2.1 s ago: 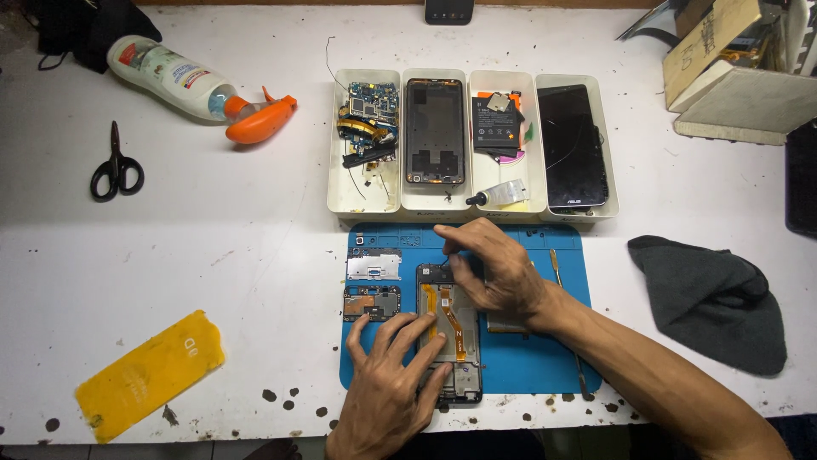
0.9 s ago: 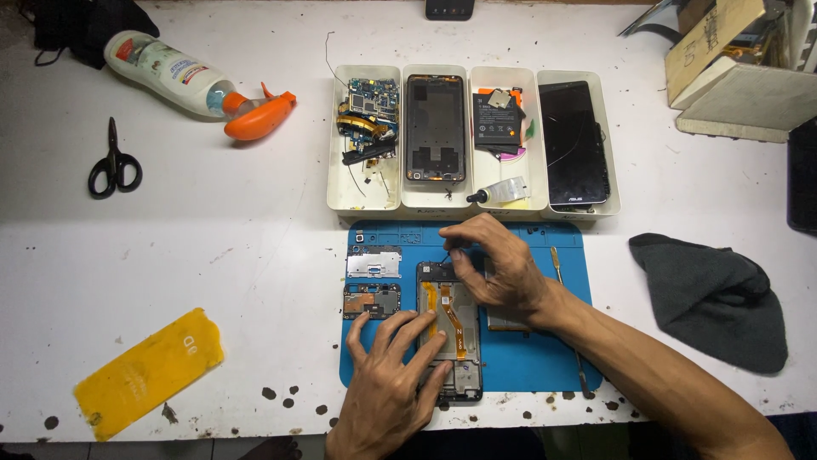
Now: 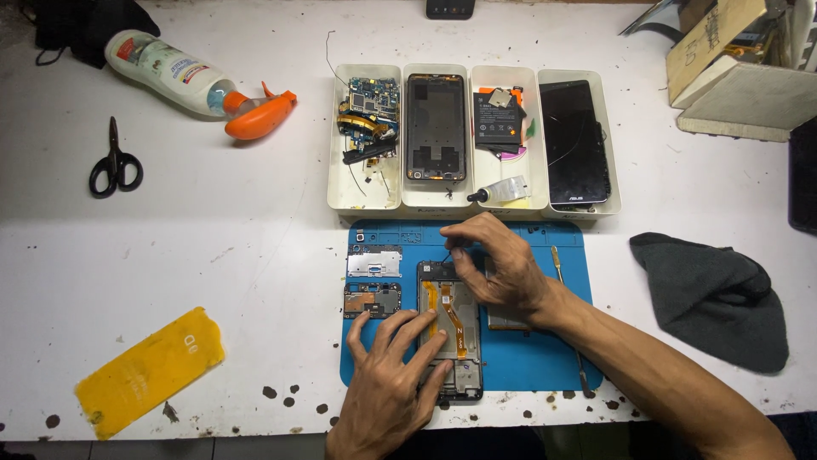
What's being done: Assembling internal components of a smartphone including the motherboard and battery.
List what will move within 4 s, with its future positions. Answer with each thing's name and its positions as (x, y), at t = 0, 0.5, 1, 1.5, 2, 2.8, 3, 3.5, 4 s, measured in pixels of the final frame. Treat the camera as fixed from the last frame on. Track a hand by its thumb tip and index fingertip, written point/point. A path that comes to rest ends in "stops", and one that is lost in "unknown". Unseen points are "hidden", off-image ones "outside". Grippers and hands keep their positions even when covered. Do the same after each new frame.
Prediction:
small black precision screwdriver: (457, 247) (457, 247) (457, 246) (458, 245) (442, 240) (450, 237) (451, 237) (465, 232) (507, 221)
left hand: (450, 365)/(443, 338) (450, 365)/(443, 337) (451, 367)/(443, 337) (450, 367)/(442, 337) (450, 367)/(443, 337) (411, 278)/(410, 243) (424, 268)/(415, 239) (422, 268)/(413, 241) (406, 255)/(411, 244)
right hand: (453, 251)/(444, 234) (454, 252)/(445, 235) (454, 253)/(444, 235) (456, 251)/(449, 234) (445, 250)/(442, 238) (451, 236)/(443, 232) (450, 236)/(443, 232) (470, 223)/(461, 215) (485, 216)/(488, 211)

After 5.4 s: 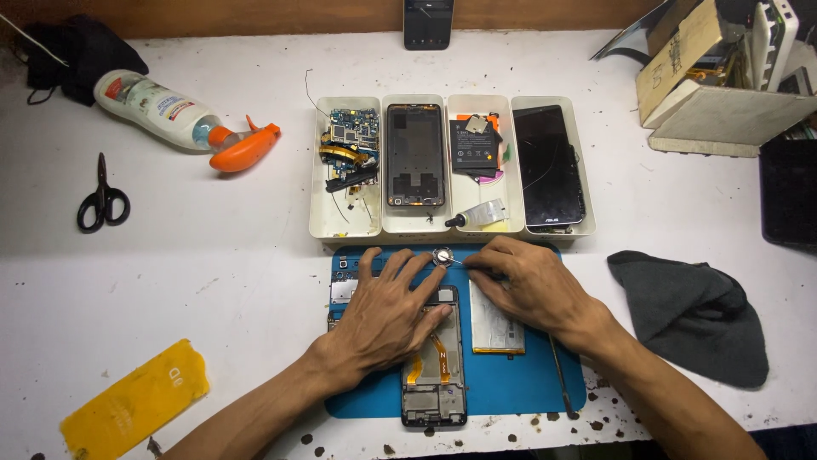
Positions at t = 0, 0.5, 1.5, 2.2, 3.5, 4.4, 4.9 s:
small black precision screwdriver: (474, 266) (466, 265) (469, 268) (480, 266) (478, 267) (473, 267) (499, 268)
right hand: (472, 270)/(464, 264) (456, 271)/(453, 259) (461, 267)/(456, 262) (477, 265)/(472, 262) (476, 267)/(470, 263) (466, 266)/(460, 260) (495, 269)/(483, 267)

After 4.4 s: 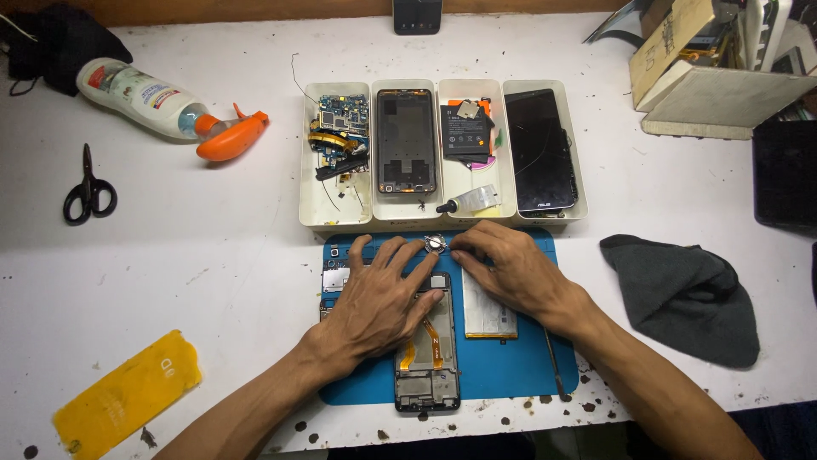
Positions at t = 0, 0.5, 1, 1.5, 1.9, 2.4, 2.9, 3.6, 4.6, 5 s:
small black precision screwdriver: (465, 252) (490, 252) (474, 250) (425, 262) (404, 261) (400, 260) (402, 261) (396, 266) stops
left hand: (437, 291)/(435, 259) (434, 288)/(435, 261) (382, 289)/(388, 254) (409, 401)/(398, 361) (421, 417)/(406, 366) stops
right hand: (457, 251)/(451, 246) (486, 253)/(474, 251) (467, 259)/(453, 245) (429, 254)/(421, 250) (404, 254)/(400, 247) (400, 257)/(395, 252) (391, 270)/(390, 262) (393, 272)/(385, 258) (390, 282)/(376, 260) (395, 277)/(378, 255)

